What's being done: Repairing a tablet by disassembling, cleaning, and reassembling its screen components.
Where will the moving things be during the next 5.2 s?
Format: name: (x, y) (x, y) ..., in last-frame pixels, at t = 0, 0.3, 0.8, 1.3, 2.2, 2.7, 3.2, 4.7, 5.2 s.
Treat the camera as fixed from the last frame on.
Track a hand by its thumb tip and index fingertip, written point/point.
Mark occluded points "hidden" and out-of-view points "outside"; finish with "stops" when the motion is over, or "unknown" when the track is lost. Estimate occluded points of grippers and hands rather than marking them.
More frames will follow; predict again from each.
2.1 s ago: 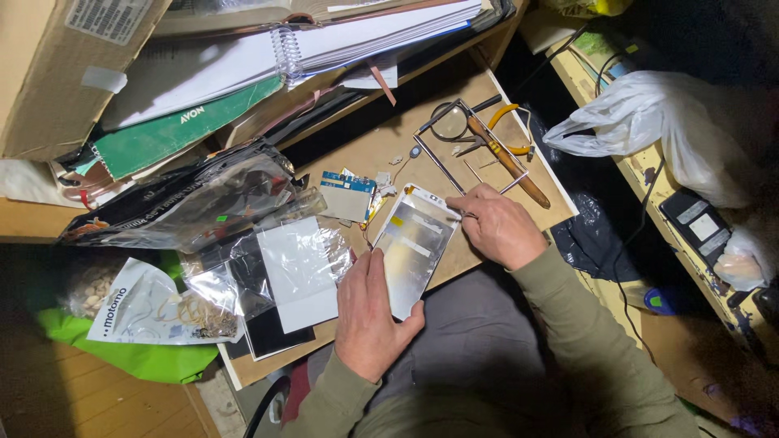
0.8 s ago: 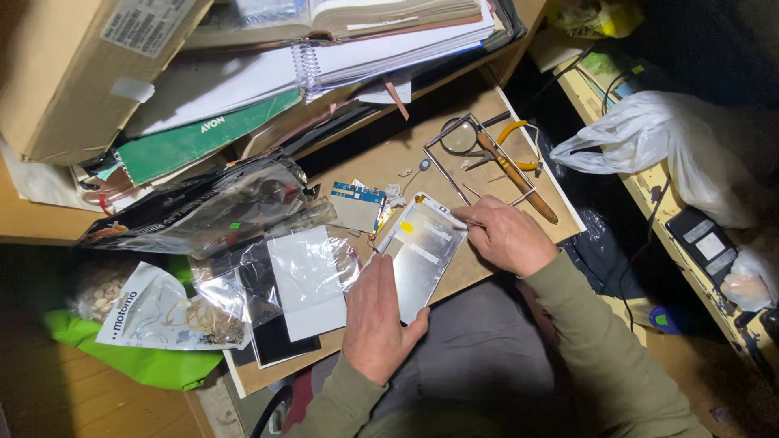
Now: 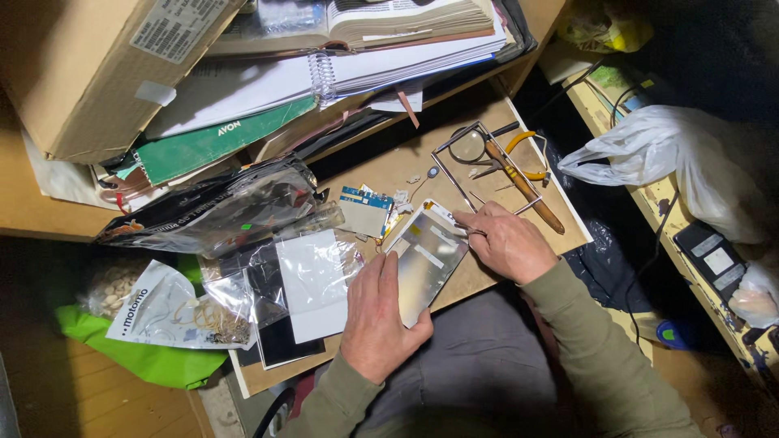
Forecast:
thin metal pry tool: (475, 231) (475, 232) (475, 233) (478, 230) (476, 231) (476, 237) (471, 241) (484, 244) (485, 236)
left hand: (421, 310)/(395, 254) (424, 304)/(395, 247) (428, 303)/(398, 247) (427, 300)/(399, 249) (425, 299)/(397, 247) (382, 318)/(365, 294) (382, 329)/(363, 299) (417, 309)/(375, 262) (422, 317)/(376, 267)
right hand: (474, 231)/(455, 210) (472, 232)/(455, 212) (472, 234)/(455, 213) (476, 231)/(452, 219) (467, 235)/(452, 219) (464, 240)/(453, 217) (460, 246)/(459, 227) (460, 251)/(476, 222) (460, 237)/(472, 229)

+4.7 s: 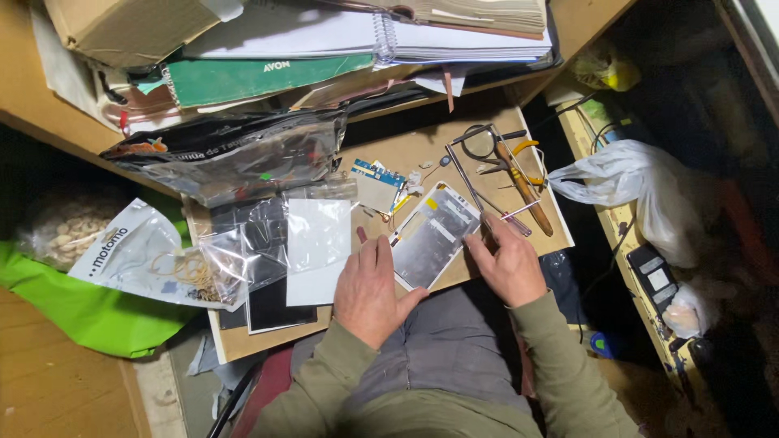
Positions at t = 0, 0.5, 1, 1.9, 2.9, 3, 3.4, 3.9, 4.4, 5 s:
white-framed touchscreen glass: (432, 238) (430, 238) (432, 237) (425, 236) (423, 235) (423, 236) (422, 238) (420, 237) (422, 237) (415, 234)
thin metal pry tool: (491, 236) (491, 229) (489, 228) (480, 210) (494, 202) (494, 201) (491, 203) (486, 202) (492, 202) (499, 198)
left hand: (422, 289)/(387, 238) (424, 298)/(386, 243) (423, 300)/(387, 245) (425, 291)/(387, 247) (420, 301)/(382, 240) (419, 301)/(381, 239) (420, 300)/(377, 239) (417, 301)/(375, 238) (391, 270)/(397, 237) (384, 227)/(386, 230)
right hand: (468, 239)/(484, 214) (468, 226)/(478, 222) (474, 226)/(476, 216) (462, 210)/(464, 210) (471, 206)/(467, 209) (470, 204)/(466, 207) (466, 208)/(462, 204) (462, 209)/(457, 204) (467, 210)/(461, 205) (470, 206)/(465, 201)

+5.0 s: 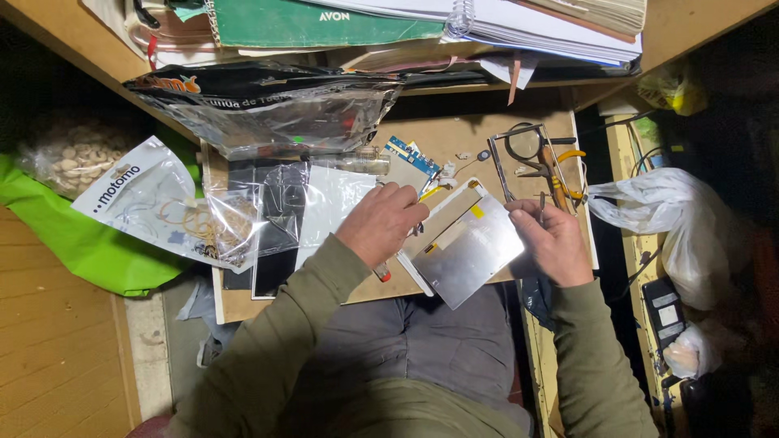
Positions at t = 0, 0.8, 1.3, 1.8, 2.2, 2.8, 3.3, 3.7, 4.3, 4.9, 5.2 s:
silver-backed LCD panel: (469, 252) (455, 238) (451, 237) (452, 235) (450, 233) (449, 234) (449, 234) (447, 234) (446, 233) (466, 223) (482, 221)
thin metal pry tool: (542, 211) (528, 203) (525, 204) (529, 206) (527, 203) (526, 204) (527, 205) (526, 204) (521, 206) (546, 217) (536, 226)
left hand: (411, 216)/(413, 220) (395, 212)/(412, 207) (403, 201)/(412, 205) (402, 202)/(410, 206) (403, 203)/(411, 206) (401, 202)/(409, 206) (401, 202)/(409, 207) (401, 203)/(409, 208) (434, 251)/(422, 222) (458, 264)/(427, 234) (470, 247)/(454, 222)
right hand: (509, 213)/(504, 206) (494, 203)/(489, 196) (500, 203)/(496, 197) (500, 203)/(497, 197) (501, 201)/(499, 195) (498, 201)/(497, 196) (494, 201)/(493, 196) (493, 200)/(492, 196) (493, 203)/(497, 198) (527, 207)/(520, 201) (519, 221)/(511, 206)

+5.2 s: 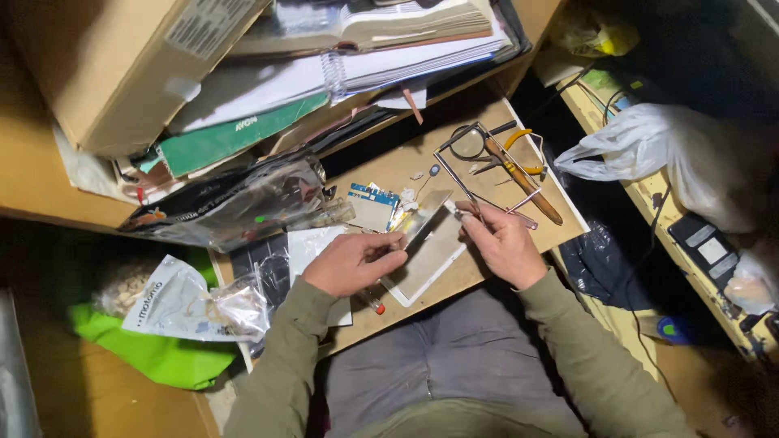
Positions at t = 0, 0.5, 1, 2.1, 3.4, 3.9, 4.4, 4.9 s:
silver-backed LCD panel: (420, 231) (407, 215) (407, 213) (435, 240) (438, 240) (437, 242) stops
thin metal pry tool: (481, 217) (484, 228) (483, 229) (498, 216) (466, 186) (466, 189) (463, 188) (462, 183)
left hand: (409, 258)/(404, 240) (384, 229)/(398, 221) (378, 221)/(393, 212) (419, 276)/(419, 251) (436, 286)/(431, 266) (435, 285)/(428, 268) (433, 284)/(427, 272) (430, 288)/(422, 273)
right hand: (462, 217)/(452, 207) (469, 226)/(459, 214) (468, 227)/(459, 217) (480, 215)/(474, 202) (451, 190)/(451, 193) (451, 195)/(454, 196) (447, 195)/(453, 199) (447, 189)/(460, 197)

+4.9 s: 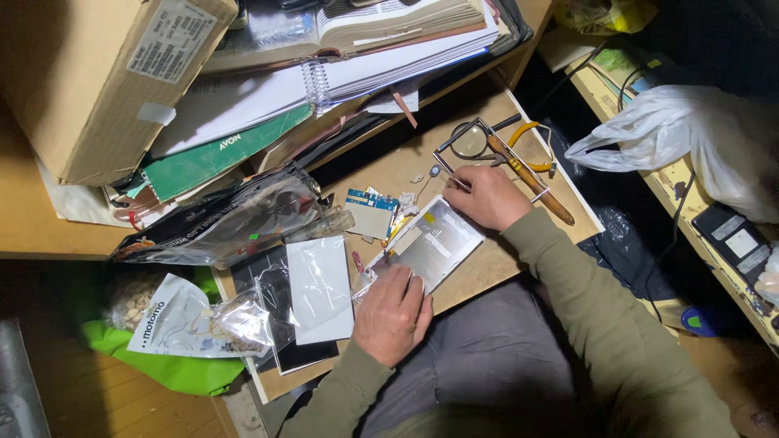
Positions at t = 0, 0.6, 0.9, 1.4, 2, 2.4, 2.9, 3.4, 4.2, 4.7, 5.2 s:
silver-backed LCD panel: (430, 248) (428, 249) (422, 253) (406, 263) stops
white-framed touchscreen glass: (426, 247) (424, 248) (420, 251) (404, 260) stops
thin metal pry tool: (460, 183) (457, 182) (455, 184) (453, 188) (464, 219) (459, 226) (459, 225) (441, 266) (479, 258) (417, 297) (399, 299)
left hand: (429, 297)/(420, 282) (427, 299)/(421, 284) (412, 305)/(393, 282) (391, 316)/(367, 295) (387, 318)/(365, 296) (392, 318)/(367, 292) (388, 311)/(367, 291) (392, 318)/(367, 292) (405, 320)/(381, 289) (407, 333)/(346, 274) (402, 338)/(351, 275)
right hand: (444, 190)/(459, 197) (443, 200)/(452, 201) (439, 206)/(447, 202) (437, 206)/(444, 203) (449, 224)/(450, 217) (452, 230)/(448, 223) (451, 227)/(445, 224) (438, 260)/(434, 256) (467, 258)/(461, 243) (415, 300)/(401, 284) (399, 306)/(388, 296)

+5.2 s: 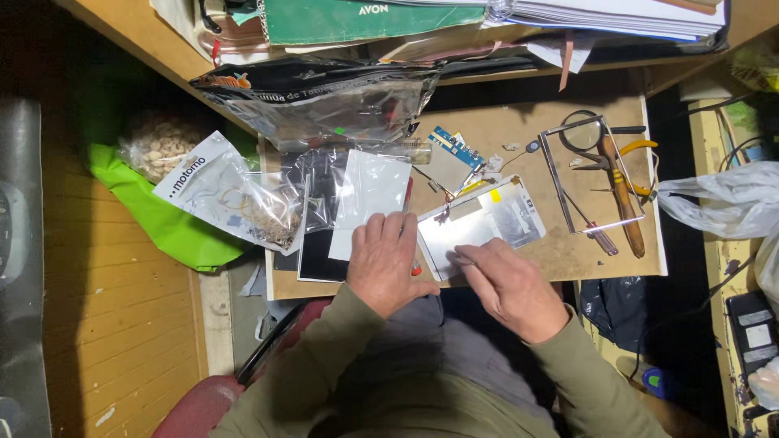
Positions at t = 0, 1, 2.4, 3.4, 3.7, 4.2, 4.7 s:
thin metal pry tool: (465, 262) (450, 293) (465, 281) (451, 296) (454, 289) (452, 288) (462, 290)
left hand: (438, 298)/(411, 217) (442, 285)/(412, 226) (452, 281)/(415, 223) (437, 276)/(414, 223) (435, 275)/(414, 223) (437, 278)/(414, 223) (446, 280)/(414, 224)
right hand: (464, 268)/(453, 254) (450, 303)/(449, 273) (444, 259)/(433, 254) (431, 273)/(424, 261) (433, 270)/(424, 261) stops

